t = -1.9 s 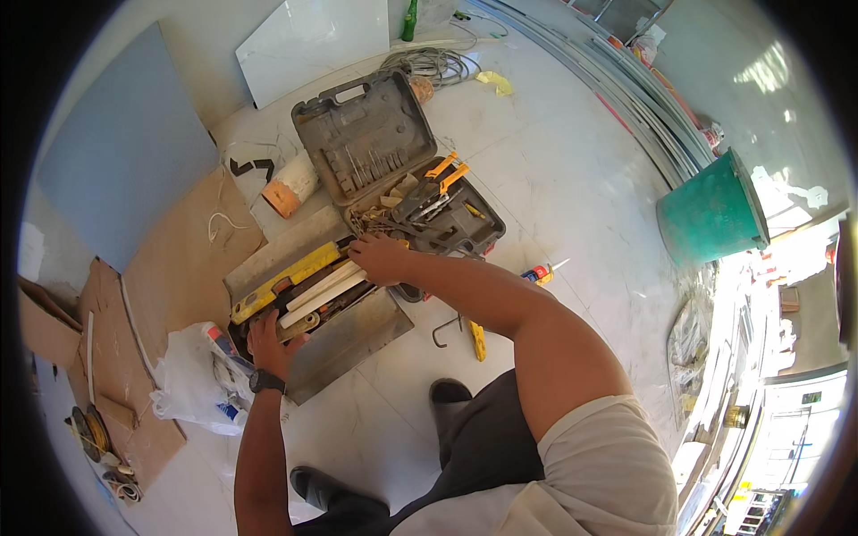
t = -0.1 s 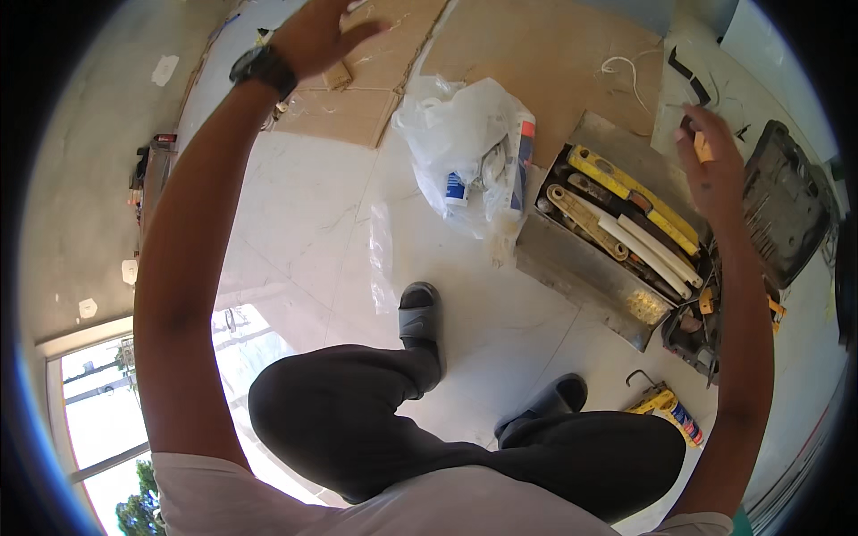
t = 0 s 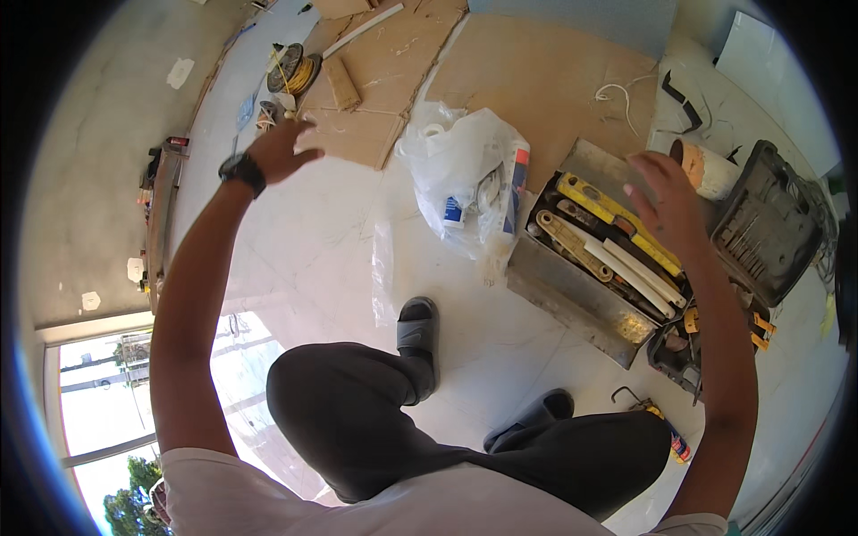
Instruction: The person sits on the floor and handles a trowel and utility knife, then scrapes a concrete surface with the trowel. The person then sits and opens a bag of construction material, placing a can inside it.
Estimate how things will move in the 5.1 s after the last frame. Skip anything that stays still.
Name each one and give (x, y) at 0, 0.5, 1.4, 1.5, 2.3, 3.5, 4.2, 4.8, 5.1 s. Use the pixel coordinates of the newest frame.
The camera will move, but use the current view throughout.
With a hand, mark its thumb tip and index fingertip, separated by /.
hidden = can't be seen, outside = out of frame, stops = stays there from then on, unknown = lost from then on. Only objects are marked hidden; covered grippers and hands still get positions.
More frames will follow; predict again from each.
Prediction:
pointed trowel with pale wooden handle: (286, 103) (286, 103) (286, 103) (286, 103) (286, 102) (286, 128) (457, 34) (381, 52) (376, 55)
green-handled long-nose pliers: hidden hidden (265, 104) (265, 104) (278, 109) (282, 130) (455, 69) (589, 233) (584, 231)
white tape spool: (432, 131) (432, 131) (432, 131) (432, 131) (422, 139) (437, 76) (520, 186) (569, 273) (522, 203)
clear plastic wrapper strip: (383, 272) (386, 250) (389, 187) (389, 183) (311, 119) (308, 139) (379, 117) (382, 111) (379, 119)
left hand: (318, 153)/(312, 124) (392, 289)/(380, 267) (379, 179)/(388, 176) (378, 179)/(386, 176) (302, 121)/(297, 133) (290, 144)/(297, 148) (404, 81)/(433, 90) (381, 80)/(389, 84) (381, 88)/(387, 92)
right hand: (635, 185)/(635, 156) (600, 256)/(598, 236) (399, 192)/(406, 166) (402, 184)/(411, 159) (414, 152)/(437, 135) (430, 101)/(457, 72) (454, 91)/(464, 99) (592, 235)/(587, 255) (513, 178)/(526, 191)

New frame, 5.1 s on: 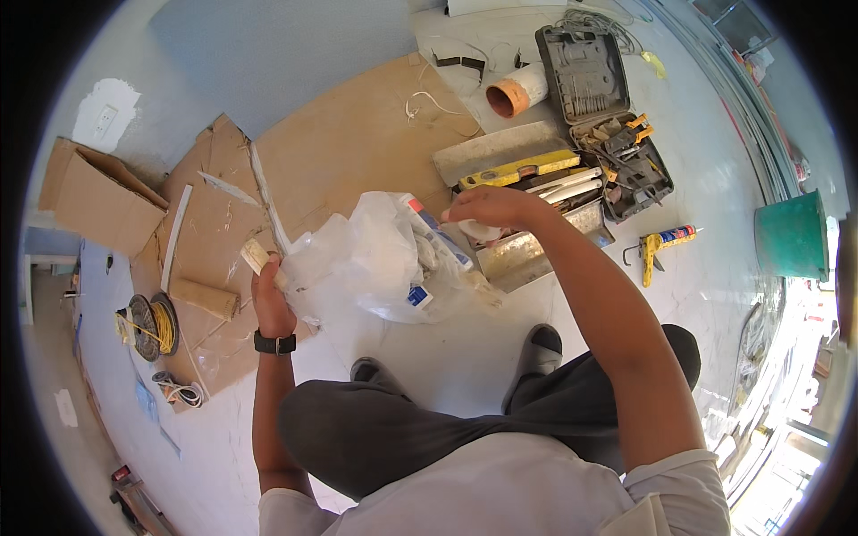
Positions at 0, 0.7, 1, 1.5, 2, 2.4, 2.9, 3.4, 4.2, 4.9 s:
pointed trowel with pale wooden handle: (251, 225) (260, 249) (262, 254) (231, 250) (221, 251) (238, 274) (200, 331) outside hidden hidden
white tape spool: (479, 228) hidden hidden hidden (421, 271) hidden hidden hidden hidden hidden
clear plastic wrapper strip: (302, 284) (311, 293) (313, 304) (317, 309) (322, 312) (360, 250) (331, 226) (314, 213) (314, 213) hidden
left hand: (271, 259)/(278, 258) (284, 289)/(289, 283) (288, 293)/(292, 284) (283, 290)/(288, 286) (278, 293)/(293, 292) (294, 321)/(304, 320) (292, 370)/(296, 379) outside outside outside
right hand: (450, 221)/(458, 223) (418, 297)/(428, 292) (423, 288)/(436, 262) (449, 301)/(447, 287) (326, 317)/(312, 289) (349, 256)/(346, 241) (365, 228)/(352, 200) (686, 280)/(671, 240) unknown

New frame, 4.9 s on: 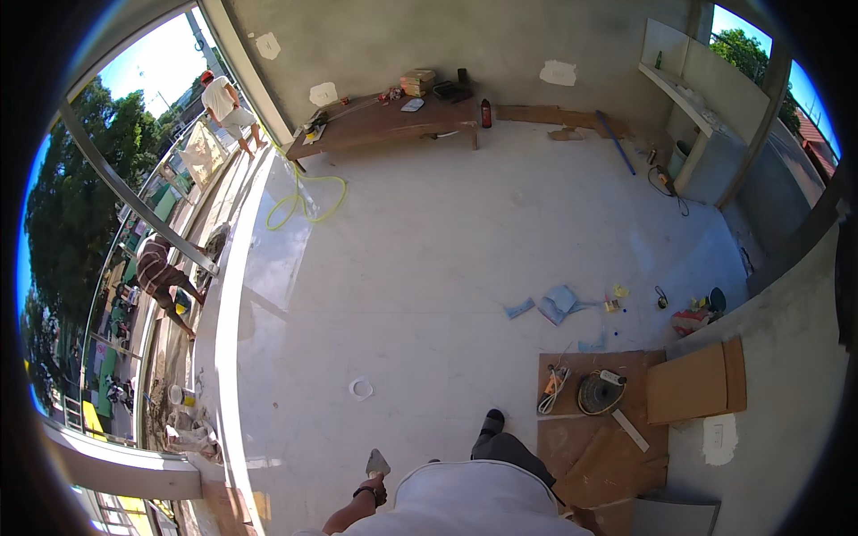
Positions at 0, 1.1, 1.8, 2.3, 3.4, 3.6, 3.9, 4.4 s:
pointed trowel with pale wooden handle: (377, 466) (471, 223) (562, 170) (631, 168) (707, 211) (711, 209) (726, 222) (726, 218)
trowel with black and yellow handle: hidden hidden hidden hidden (703, 332) (712, 322) (712, 323) (733, 306)
left hand: (380, 466)/(383, 480) (469, 231)/(459, 239) (561, 175)/(555, 176) (627, 165)/(618, 164) (708, 200)/(704, 198) (712, 201)/(705, 199) (726, 210)/(719, 209) (726, 207)/(719, 208)
right hand: (568, 503)/(567, 511) (593, 356)/(589, 365) (656, 215)/(655, 224) (661, 271)/(654, 277) (701, 326)/(699, 328) (711, 318)/(711, 323) (711, 320)/(711, 324) (732, 299)/(734, 305)

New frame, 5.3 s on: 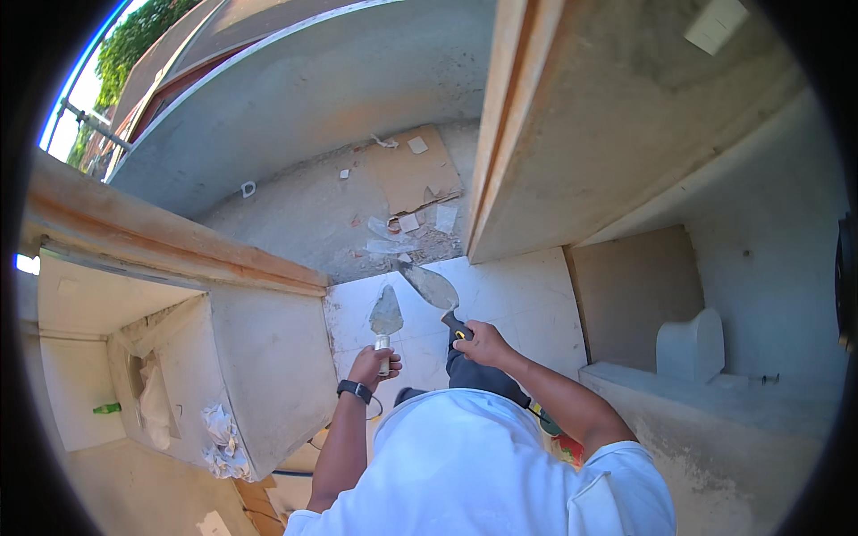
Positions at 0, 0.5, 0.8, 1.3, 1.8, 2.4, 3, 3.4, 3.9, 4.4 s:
pointed trowel with pale wooden handle: (386, 320) (320, 225) (305, 189) (312, 174) (312, 163) (306, 162) (304, 162) (304, 170) (312, 170) (313, 147)
trowel with black and yellow handle: (436, 293) (361, 232) (332, 200) (326, 162) (321, 175) (316, 170) (315, 158) (335, 122) (321, 120) (328, 152)
left hand: (390, 347)/(388, 349) (330, 241)/(334, 248) (309, 200)/(315, 209) (313, 183)/(316, 192) (312, 175)/(313, 185) (307, 172)/(309, 182) (307, 170)/(309, 179) (304, 179)/(305, 190) (309, 172)/(306, 186) (309, 153)/(312, 164)
right hand: (457, 343)/(465, 341) (381, 255)/(398, 257) (347, 222)/(361, 224) (336, 183)/(350, 190) (333, 181)/(348, 188) (331, 184)/(346, 191) (324, 179)/(338, 183) (335, 145)/(350, 153) (318, 158)/(331, 164) (329, 170)/(346, 177)

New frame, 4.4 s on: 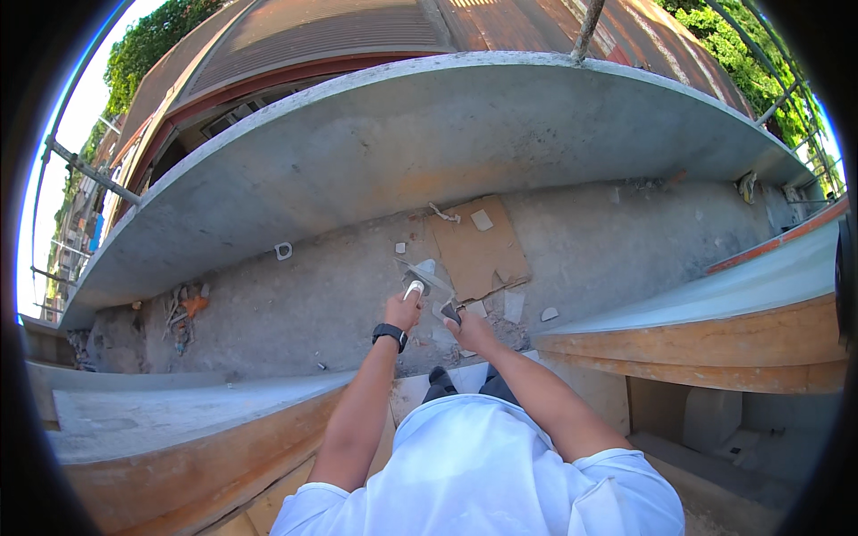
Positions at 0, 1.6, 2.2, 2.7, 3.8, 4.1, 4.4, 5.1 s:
pointed trowel with pale wooden handle: (420, 279) (419, 282) (404, 289) (417, 287) (404, 290) (404, 286) (408, 278) (411, 310)
trowel with black and yellow handle: (438, 287) (442, 281) (477, 252) (438, 283) (446, 303) (447, 301) (445, 288) (450, 307)
left hand: (416, 288)/(419, 301) (410, 320)/(413, 309) (415, 326)/(419, 317) (425, 317)/(422, 321) (418, 302)/(425, 307) (420, 298)/(426, 306) (422, 294)/(428, 302) (424, 342)/(407, 342)
right hand: (448, 317)/(462, 319) (471, 304)/(491, 304) (485, 291)/(501, 294) (466, 316)/(483, 316) (467, 333)/(473, 324) (466, 330)/(474, 327) (469, 320)/(479, 319) (483, 343)/(497, 344)

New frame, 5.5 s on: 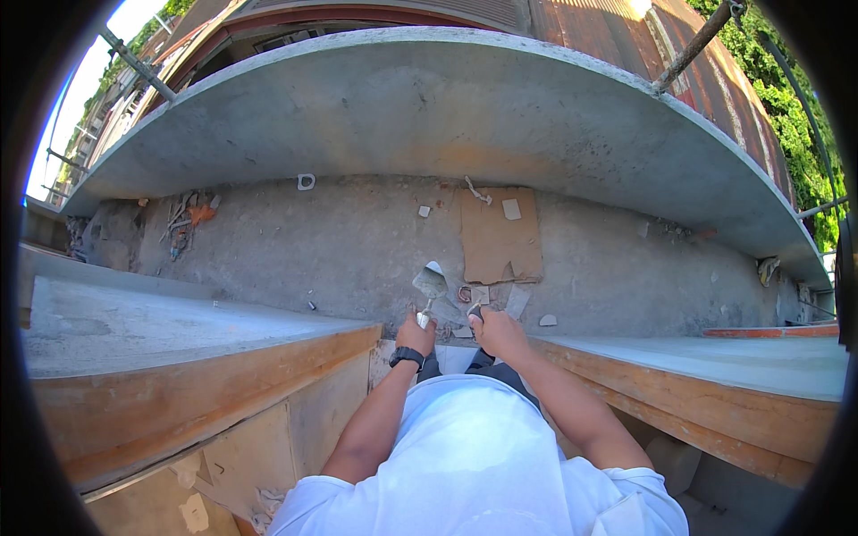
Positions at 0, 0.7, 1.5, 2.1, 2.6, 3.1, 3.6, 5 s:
pointed trowel with pale wooden handle: (429, 287) (415, 286) (421, 290) (418, 285) (414, 279) (416, 279) (414, 266) (432, 268)
trowel with black and yellow handle: (456, 300) (435, 291) (447, 288) (455, 285) (443, 291) (447, 282) (449, 263) (469, 272)
left hand: (431, 320)/(415, 316) (418, 325)/(405, 323) (419, 325)/(405, 318) (420, 320)/(409, 315) (417, 316)/(404, 313) (417, 318)/(404, 315) (412, 304)/(400, 296) (425, 307)/(414, 303)
right hand: (472, 323)/(484, 328) (446, 319)/(460, 327) (454, 308)/(465, 314) (459, 318)/(471, 319) (457, 322)/(471, 326) (453, 317)/(466, 321) (452, 304)/(466, 307) (475, 305)/(486, 311)

